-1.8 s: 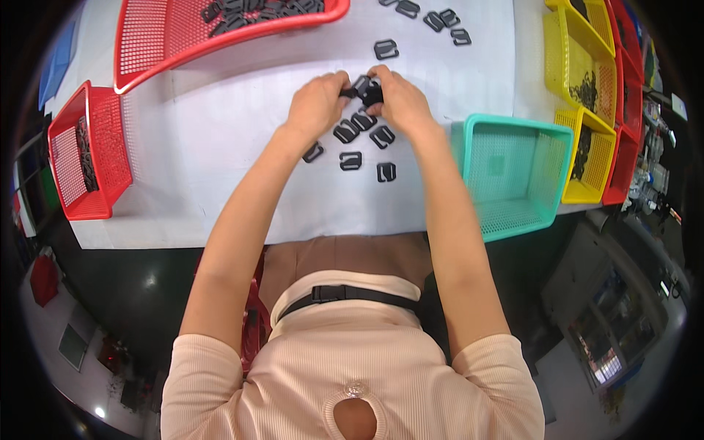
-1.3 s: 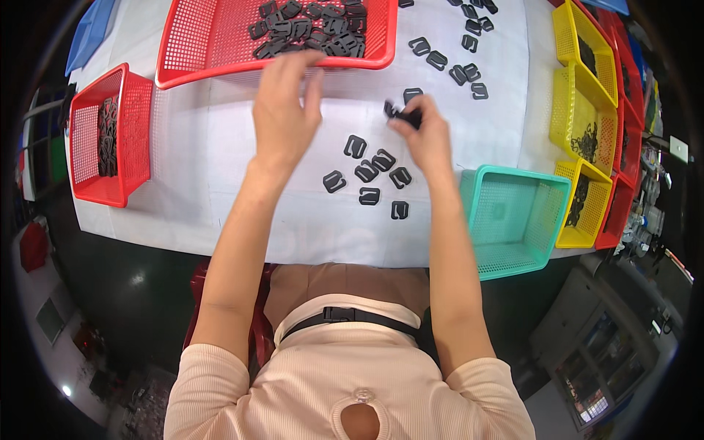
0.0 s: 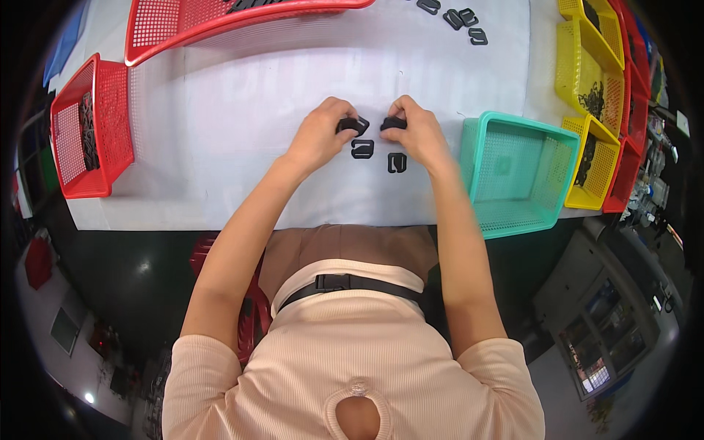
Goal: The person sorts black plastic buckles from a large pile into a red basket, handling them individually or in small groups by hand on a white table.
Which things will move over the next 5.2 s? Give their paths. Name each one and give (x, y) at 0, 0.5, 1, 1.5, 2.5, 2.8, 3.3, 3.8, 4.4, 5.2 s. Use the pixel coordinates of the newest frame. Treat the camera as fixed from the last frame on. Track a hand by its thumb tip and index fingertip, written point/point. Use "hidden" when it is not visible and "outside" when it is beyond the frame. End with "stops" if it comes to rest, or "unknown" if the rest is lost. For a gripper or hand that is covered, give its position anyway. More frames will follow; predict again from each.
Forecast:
large red basket: (225, 13) (225, 13) (225, 13) (225, 13) outside outside (218, 2) stops
black plastic buckle: (397, 163) (397, 163) (397, 163) (366, 150) hidden hidden hidden hidden hidden hidden
pile of black buckles: hidden hidden hidden hidden outside outside (401, 7) (429, 54) stops
left hand: (350, 132)/(353, 114) (347, 127)/(349, 110) (314, 74)/(307, 60) (325, 137)/(324, 125) (333, 32)/(333, 11) (289, 37)/(288, 27) (382, 71)/(394, 46) (380, 28)/(376, 7) (382, 24)/(380, 5) (396, 18)/outside
right hand: (386, 137)/(395, 115) (377, 118)/(385, 101) (373, 65)/(387, 41) (367, 162)/(374, 144) outside outside (395, 5)/outside outside outside (461, 2)/outside

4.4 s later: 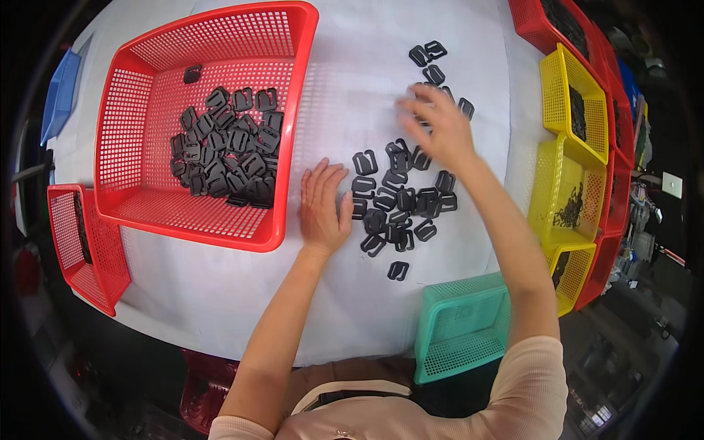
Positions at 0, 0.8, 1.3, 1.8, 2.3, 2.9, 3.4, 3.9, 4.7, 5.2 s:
left hand: (348, 194)/(346, 172) (363, 187)/(363, 161) (299, 277)/(296, 259) (325, 283)/(325, 269) (296, 261)/(300, 248) (264, 265)/(262, 249) (260, 262)/(254, 242) (255, 253)/(246, 235) (308, 258)/(308, 235) (309, 263)/(308, 249)
right hand: (404, 121)/(405, 103) (435, 147)/(451, 124) (357, 272)/(363, 252) (343, 253)/(348, 237) (352, 247)/(362, 231) (325, 209)/(339, 181) (437, 89)/(463, 77) (317, 242)/(315, 218) (327, 258)/(325, 225) (328, 257)/(334, 244)

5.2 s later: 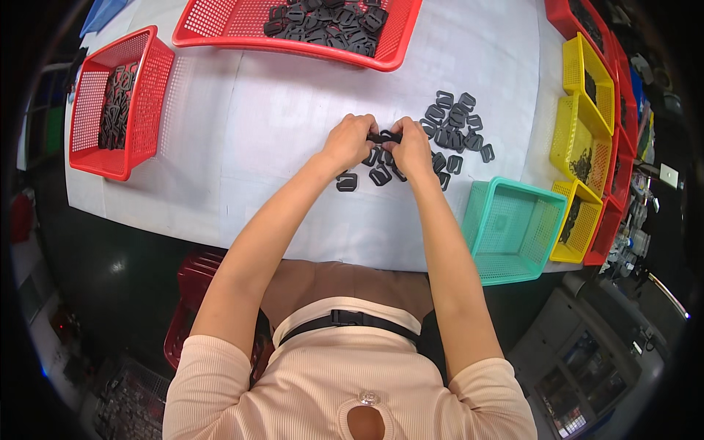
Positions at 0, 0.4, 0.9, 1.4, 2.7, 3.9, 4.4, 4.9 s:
bunch of black buckles: (384, 137) (393, 86) hidden hidden hidden hidden hidden hidden
black plastic buckle: hidden hidden (350, 147) (370, 155) hidden hidden hidden hidden
black plastic buckle: hidden hidden (387, 158) (399, 173) hidden hidden hidden hidden
bunch of black buckles: hidden hidden (364, 181) (364, 181) (339, 178) (314, 10) hidden hidden
left hand: (369, 147)/(372, 133) (376, 91)/(376, 75) (351, 148)/(351, 128) (366, 163)/(372, 144) (328, 179)/(327, 160) (335, 17)/outside (418, 170)/(430, 154) (402, 170)/(410, 157)
right hand: (387, 146)/(396, 133) (395, 90)/(399, 79) (388, 154)/(402, 140) (399, 185)/(412, 167) (345, 202)/(354, 181) (402, 150)/(432, 132) (435, 173)/(460, 161) (443, 166)/(452, 158)

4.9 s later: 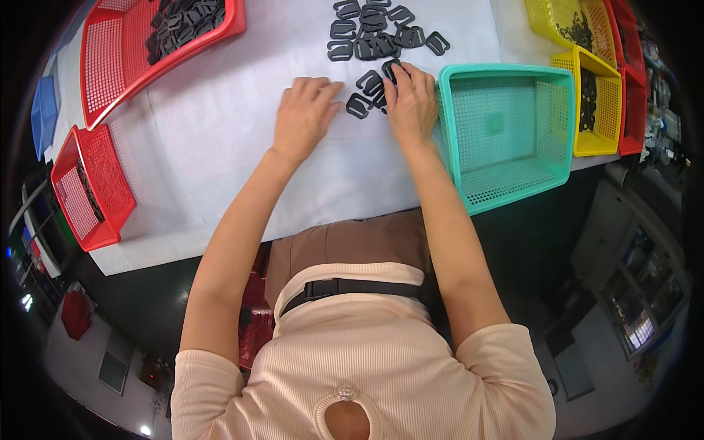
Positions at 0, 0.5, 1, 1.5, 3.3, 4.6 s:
bunch of black buckles: (376, 90) (376, 90) (376, 90) (366, 82) (328, 86) hidden
left hand: (339, 106)/(339, 88) (342, 109)/(341, 98) (352, 72)/(361, 49) (321, 116)/(311, 100) (328, 100)/(320, 95) (328, 85)/(327, 65)
right hand: (388, 81)/(395, 66) (382, 119)/(390, 101) (385, 104)/(399, 85) (362, 88)/(377, 64) (319, 94)/(333, 87) (379, 94)/(381, 79)

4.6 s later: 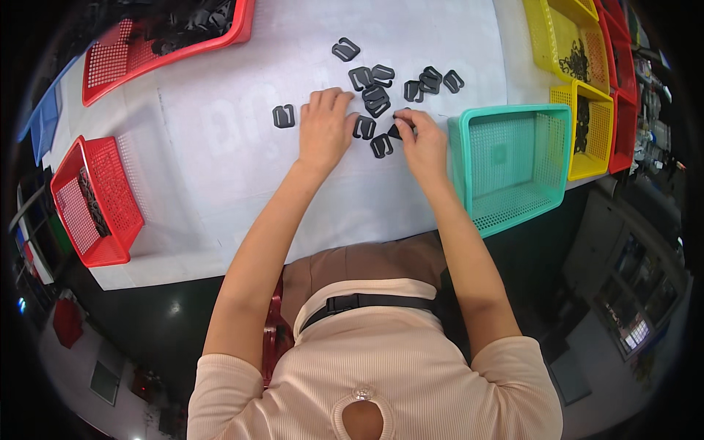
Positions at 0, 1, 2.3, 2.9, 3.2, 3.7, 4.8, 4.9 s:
bunch of black buckles: (376, 104) (376, 104) (376, 104) (376, 104) (361, 116) (303, 78) hidden hidden
black plastic buckle: (345, 49) (345, 49) (345, 49) (345, 49) (345, 49) (345, 49) (346, 27) outside
black plastic buckle: hidden hidden hidden (333, 89) (333, 89) hidden (346, 104) (343, 101)
left hand: (350, 115)/(351, 96) (373, 120)/(374, 105) (382, 94)/(380, 80) (317, 127)/(300, 95) (351, 131)/(349, 96) (318, 87)/(311, 58) (346, 117)/(339, 98) (345, 116)/(336, 96)
right hand: (398, 126)/(399, 111) (413, 82)/(427, 66) (419, 90)/(427, 77) (395, 139)/(417, 103) (369, 129)/(374, 93) (316, 82)/(315, 62) (335, 40)/(353, 24) (298, 7)/outside

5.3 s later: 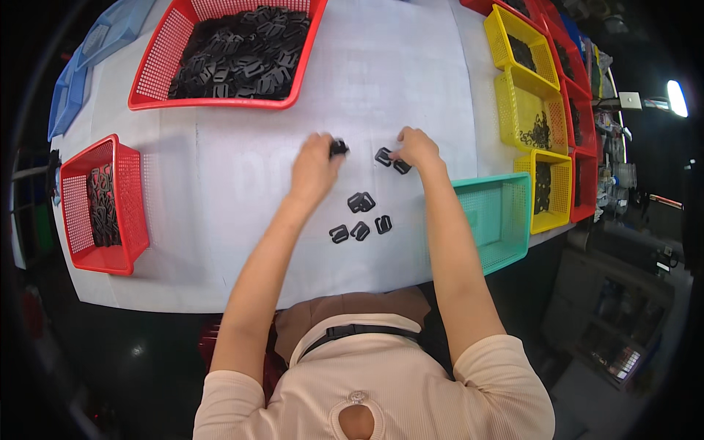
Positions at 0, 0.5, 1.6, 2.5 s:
black plastic buckle: (401, 165) (383, 156) hidden hidden
black plastic buckle: (383, 224) (383, 224) (358, 236) (307, 143)
black plastic buckle: (339, 233) hidden (317, 234) (278, 146)
left hand: (339, 157)/(330, 146) (368, 202)/(363, 182) (319, 190)/(318, 215) (295, 131)/(293, 123)
right hand: (391, 152)/(402, 135) (377, 162)/(391, 150) (354, 241)/(363, 223) (304, 159)/(315, 131)

